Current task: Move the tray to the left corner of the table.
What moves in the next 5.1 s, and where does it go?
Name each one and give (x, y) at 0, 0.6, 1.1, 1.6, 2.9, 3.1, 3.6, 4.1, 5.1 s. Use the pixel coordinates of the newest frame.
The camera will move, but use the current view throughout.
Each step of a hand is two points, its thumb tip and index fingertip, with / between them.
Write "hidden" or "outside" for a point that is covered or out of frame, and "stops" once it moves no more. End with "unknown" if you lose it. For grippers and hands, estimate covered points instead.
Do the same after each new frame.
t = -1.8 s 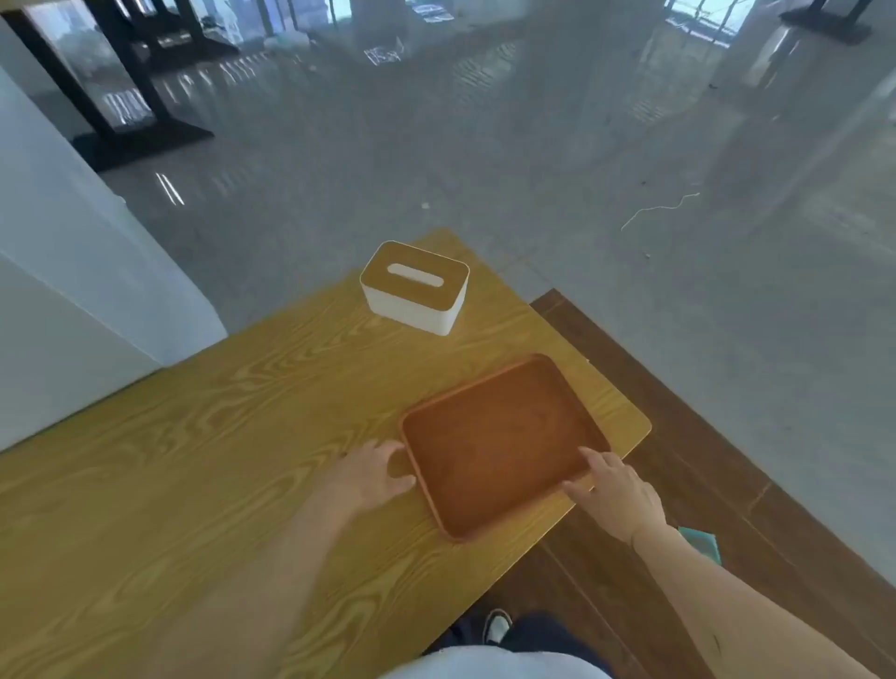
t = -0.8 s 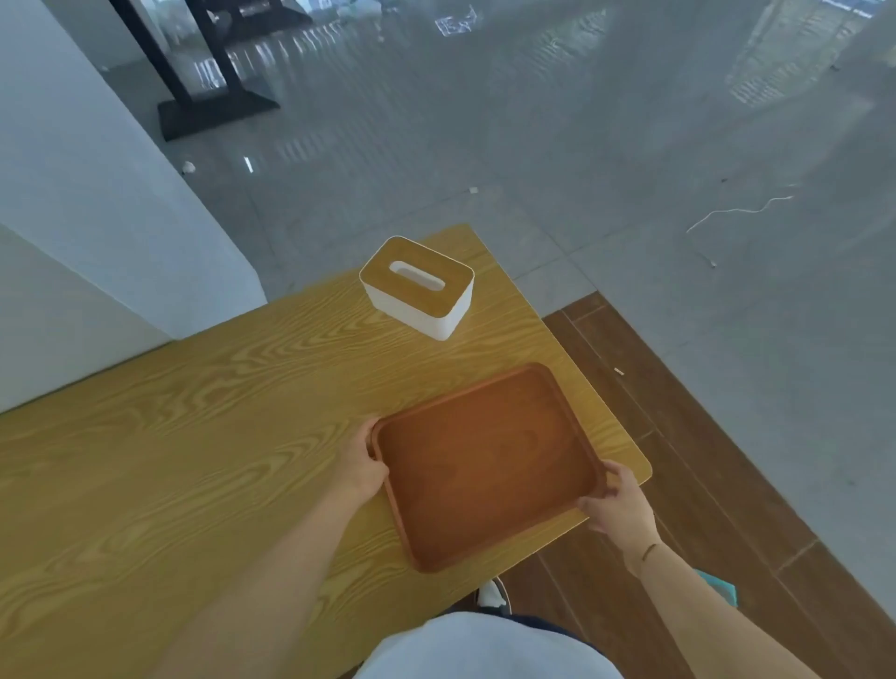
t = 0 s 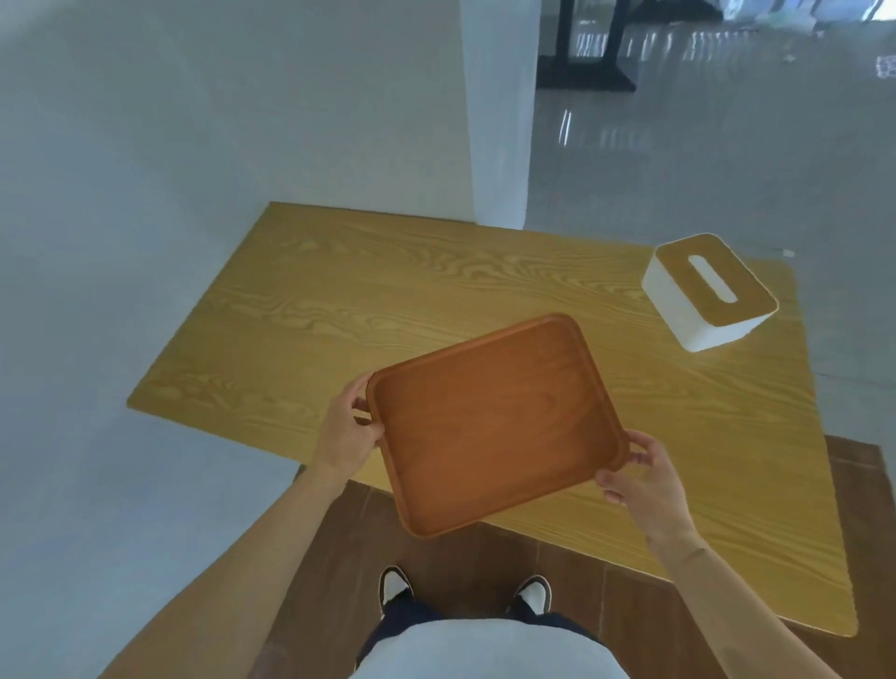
brown wooden tray: (496, 423) (335, 434) (310, 403) (344, 343) (413, 290) (415, 293) (412, 287) (415, 284) (423, 261)
left hand: (380, 430)/(374, 373) (213, 460)/(197, 409) (188, 406)/(181, 360) (246, 322)/(248, 282) (352, 257)/(364, 240) (355, 261)/(361, 243) (341, 289)/(337, 265) (341, 291)/(337, 264) (352, 276)/(346, 245)
right hand: (597, 481)/(618, 435) (423, 471)/(444, 423) (378, 445)/(405, 406) (393, 390)/(423, 366) (434, 324)/(461, 318) (435, 322)/(464, 316) (429, 319)/(467, 297) (436, 314)/(468, 290) (430, 297)/(461, 272)

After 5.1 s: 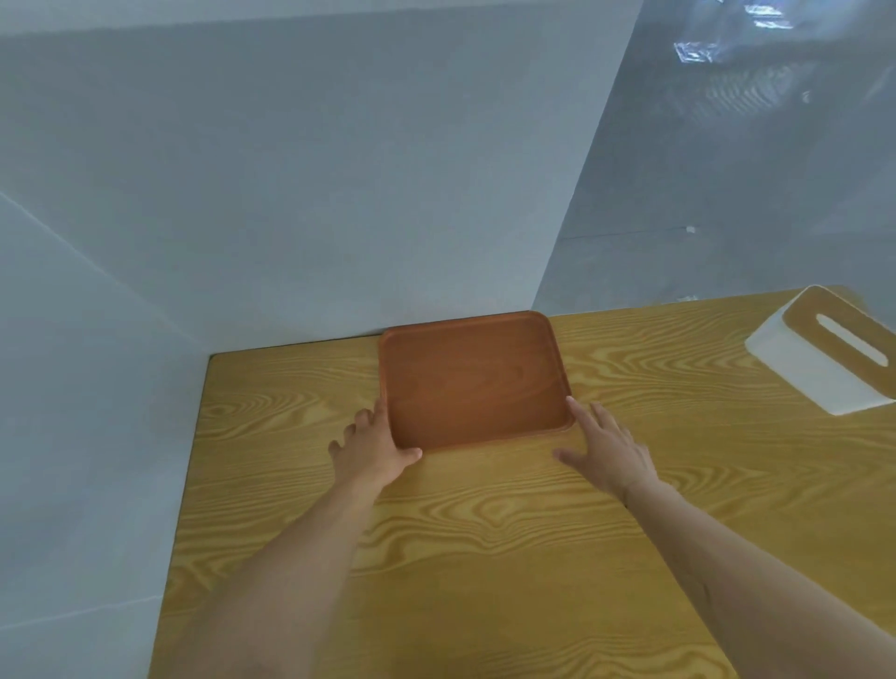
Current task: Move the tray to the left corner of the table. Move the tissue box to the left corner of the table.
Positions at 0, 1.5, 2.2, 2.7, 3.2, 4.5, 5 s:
white tissue box with wooden lid: (829, 350) (829, 350) (829, 350) (814, 355) (800, 361) (704, 653) outside
left hand: (422, 450)/(381, 401) outside/(894, 625) (843, 414)/(816, 376) (815, 362)/(859, 294) (808, 378)/(839, 302) outside/(704, 657) outside
right hand: (557, 452)/(573, 401) outside outside (864, 381)/outside (849, 397)/(872, 318) outside/(755, 627) outside

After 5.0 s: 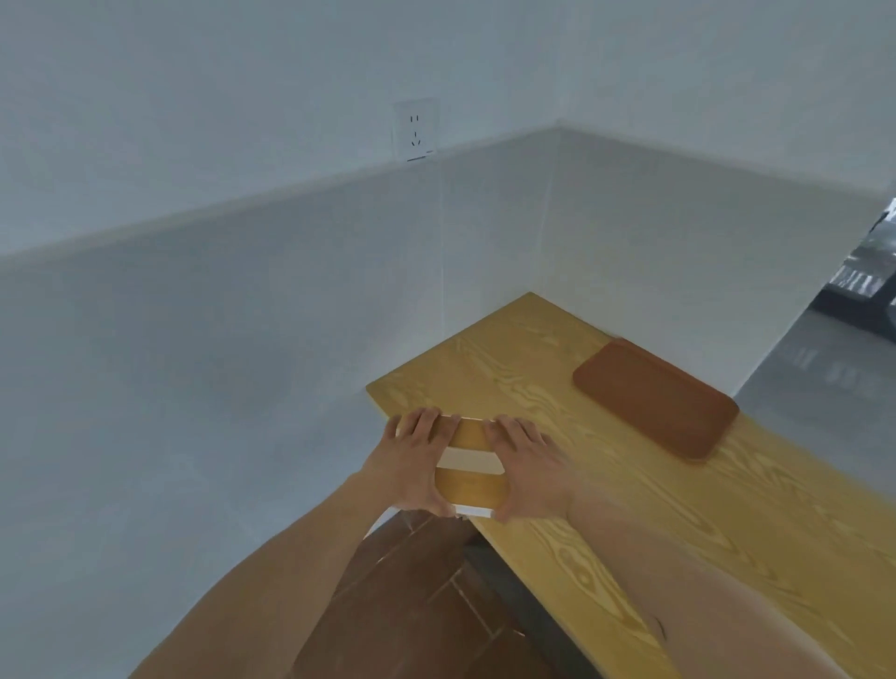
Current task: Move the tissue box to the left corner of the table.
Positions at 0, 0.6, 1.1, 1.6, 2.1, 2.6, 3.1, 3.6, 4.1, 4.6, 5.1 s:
white tissue box with wooden lid: (470, 466) (444, 408) (497, 371) (515, 351) (506, 335) (504, 330) (502, 329) (512, 316) (531, 298) (539, 290) (540, 289)
left hand: (451, 511)/(451, 413) (426, 436)/(437, 367) (475, 390)/(496, 336) (491, 362)/(521, 322) (480, 342)/(513, 308) (483, 345)/(504, 305) (472, 356)/(484, 328) (490, 343)/(500, 316) (508, 324)/(520, 299) (516, 314)/(528, 291) (516, 313)/(530, 290)
right hand: (488, 509)/(483, 419) (459, 439)/(462, 370) (504, 400)/(517, 342) (513, 371)/(539, 327) (504, 352)/(529, 312) (495, 350)/(523, 312) (484, 366)/(508, 341) (498, 340)/(518, 324) (516, 319)/(535, 308) (524, 310)/(543, 300) (527, 311)/(545, 299)

